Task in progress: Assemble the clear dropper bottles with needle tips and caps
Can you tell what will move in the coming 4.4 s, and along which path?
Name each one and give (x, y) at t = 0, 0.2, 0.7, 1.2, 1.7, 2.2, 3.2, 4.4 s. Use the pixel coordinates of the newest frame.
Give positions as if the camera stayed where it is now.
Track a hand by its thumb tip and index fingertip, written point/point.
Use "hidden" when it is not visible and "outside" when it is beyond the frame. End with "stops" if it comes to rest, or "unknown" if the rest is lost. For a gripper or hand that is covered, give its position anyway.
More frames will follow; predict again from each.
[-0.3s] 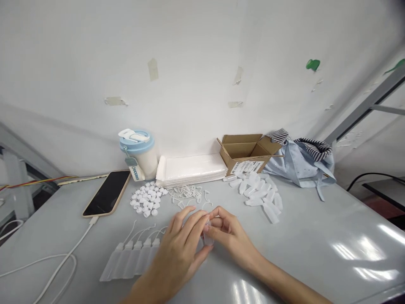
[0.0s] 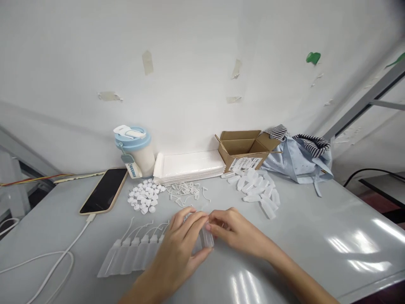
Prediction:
clear dropper bottle: (208, 236) (208, 241) (205, 244) (207, 244) (208, 244) (206, 243) (206, 243) hidden
clear dropper bottle: hidden hidden hidden hidden hidden (249, 193) (212, 221) (212, 222)
needle tip with white tether: (205, 207) (205, 210) (205, 215) (205, 215) (204, 216) (202, 219) hidden hidden
needle tip with white tether: hidden hidden hidden hidden hidden (180, 203) (194, 218) (210, 200)
left hand: (204, 241)/(210, 218) (204, 248)/(212, 225) (203, 253)/(209, 230) (206, 255)/(209, 231) (208, 256)/(208, 228) (175, 205)/(183, 207) (200, 225)/(205, 228) (206, 234)/(211, 218)
right hand: (206, 226)/(212, 236) (211, 233)/(219, 244) (209, 240)/(211, 241) (209, 241)/(208, 239) (211, 241)/(209, 236) (253, 197)/(245, 197) (212, 225)/(202, 217) (210, 222)/(210, 213)

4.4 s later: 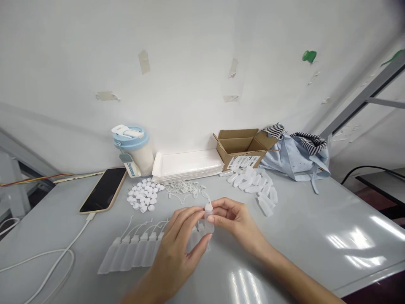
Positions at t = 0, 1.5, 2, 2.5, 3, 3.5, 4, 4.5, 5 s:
clear dropper bottle: (209, 219) (208, 224) (209, 224) (211, 227) (212, 233) (212, 238) stops
needle tip with white tether: (207, 198) (209, 200) (205, 199) (209, 199) (209, 207) (206, 209) (208, 211) (208, 213) (208, 216)
left hand: (204, 231)/(208, 215) (207, 236)/(207, 212) (208, 232)/(208, 212) (210, 235)/(212, 211) (212, 243)/(217, 223) (209, 246)/(215, 231) (209, 248)/(216, 233) outside/(224, 289) (193, 190)/(204, 180)
right hand: (207, 219)/(208, 210) (205, 222)/(201, 216) (206, 221)/(204, 215) (206, 220)/(206, 217) (219, 211)/(222, 219) (260, 194)/(262, 196) (266, 201)/(273, 206) (263, 208)/(266, 207) (258, 205)/(257, 203)

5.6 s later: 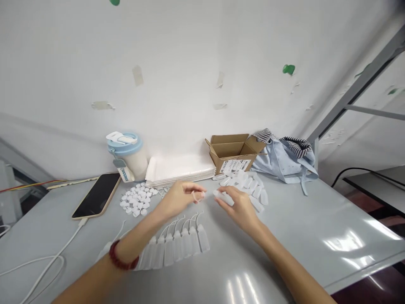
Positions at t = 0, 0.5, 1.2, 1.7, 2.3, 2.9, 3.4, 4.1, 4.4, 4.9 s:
clear dropper bottle: (224, 198) (195, 217) (195, 218) (203, 215) (214, 204) (214, 205) (214, 224) (211, 236) stops
needle tip with white tether: (196, 196) (184, 231) (191, 211) (201, 197) (211, 189) (212, 197) (212, 204) (209, 210) stops
left hand: (203, 194)/(204, 194) (194, 214)/(194, 220) (190, 216)/(197, 220) (203, 229)/(209, 215) (213, 213)/(219, 206) (213, 213)/(221, 201) (213, 234)/(213, 215) (207, 243)/(212, 226) stops
right hand: (218, 197)/(217, 193) (203, 222)/(194, 213) (200, 227)/(192, 213) (202, 217)/(205, 212) (212, 204)/(218, 199) (212, 204)/(220, 203) (228, 203)/(227, 203) (237, 195)/(235, 196) (241, 193)/(239, 195) (253, 194)/(254, 192)

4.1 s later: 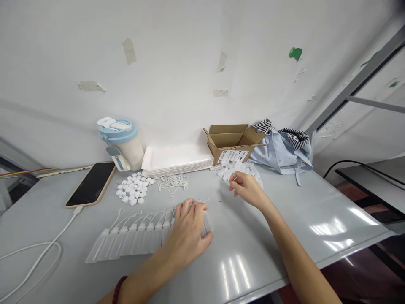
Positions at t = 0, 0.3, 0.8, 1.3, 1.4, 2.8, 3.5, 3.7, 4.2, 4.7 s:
clear dropper bottle: (251, 193) (251, 193) (251, 193) (249, 196) (245, 197) (197, 203) (196, 202) (193, 201) (196, 203) (207, 194)
needle tip with white tether: hidden hidden hidden hidden (163, 184) (192, 209) (196, 215) (196, 211) (194, 199) (202, 176)
left hand: (203, 228)/(208, 213) (203, 229)/(208, 216) (202, 230)/(209, 216) (170, 189)/(174, 187) (158, 188)/(165, 186) (194, 201)/(192, 205) (193, 205)/(200, 204) (189, 204)/(195, 201) (190, 205)/(195, 202) (186, 207)/(196, 201)
right hand: (233, 184)/(231, 185) (237, 182)/(235, 184) (249, 183)/(250, 181) (248, 196)/(249, 192) (244, 197)/(245, 195) (202, 208)/(194, 201) (202, 211)/(191, 199) (201, 210)/(190, 199) (201, 209)/(193, 197) (207, 189)/(202, 189)

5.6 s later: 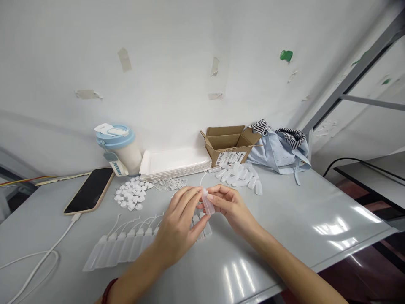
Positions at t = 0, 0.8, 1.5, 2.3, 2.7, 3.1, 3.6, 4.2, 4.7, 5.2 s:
clear dropper bottle: (208, 203) (214, 224) (215, 224) (212, 221) (212, 221) (212, 221) hidden hidden hidden hidden
clear dropper bottle: (258, 187) hidden hidden (260, 187) (261, 189) (252, 182) (190, 217) (192, 213) (193, 213) (192, 219)
needle tip with white tether: (203, 179) (211, 200) (209, 200) (208, 203) (208, 203) (208, 203) hidden hidden hidden hidden
needle tip with white tether: hidden hidden hidden (184, 187) (183, 190) (170, 202) (177, 207) (182, 203) (194, 190) (190, 192)
left hand: (205, 210)/(207, 192) (211, 230)/(218, 217) (211, 229)/(218, 217) (182, 190)/(182, 197) (181, 194)/(181, 201) (172, 204)/(172, 208) (176, 214)/(179, 216) (178, 221)/(189, 209) (182, 222)/(190, 206) (189, 225)/(192, 210)
right hand: (209, 195)/(206, 194) (234, 168)/(231, 179) (255, 172)/(250, 171) (262, 186)/(261, 180) (259, 190)/(259, 184) (256, 177)/(259, 169) (196, 226)/(184, 215) (197, 221)/(186, 201) (194, 218)/(186, 200) (194, 222)/(181, 209)

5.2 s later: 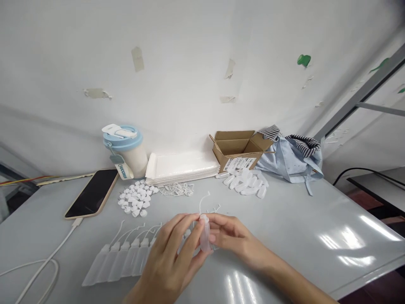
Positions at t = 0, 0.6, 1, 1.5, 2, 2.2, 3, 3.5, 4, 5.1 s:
clear dropper bottle: (204, 233) (205, 229) (205, 227) (206, 230) (237, 216) (234, 229) (230, 233) (229, 232) (230, 233) (228, 230)
needle tip with white tether: (202, 202) (206, 202) (205, 202) (204, 201) (213, 204) (216, 205) (226, 207) (223, 206) hidden (223, 210)
left hand: (200, 239)/(205, 223) (200, 235)/(207, 224) (201, 236)/(207, 225) (204, 237)/(208, 220) (238, 224)/(239, 210) (236, 236)/(235, 227) (231, 240)/(232, 230) (232, 241)/(230, 231) (233, 242)/(233, 229) (183, 190)/(184, 198)
right hand: (209, 238)/(193, 221) (202, 235)/(195, 220) (203, 234)/(196, 213) (206, 235)/(194, 220) (239, 189)/(236, 200) (249, 182)/(244, 188) (252, 178)/(249, 186) (252, 177)/(250, 186) (257, 175)/(254, 184) (260, 193)/(262, 191)

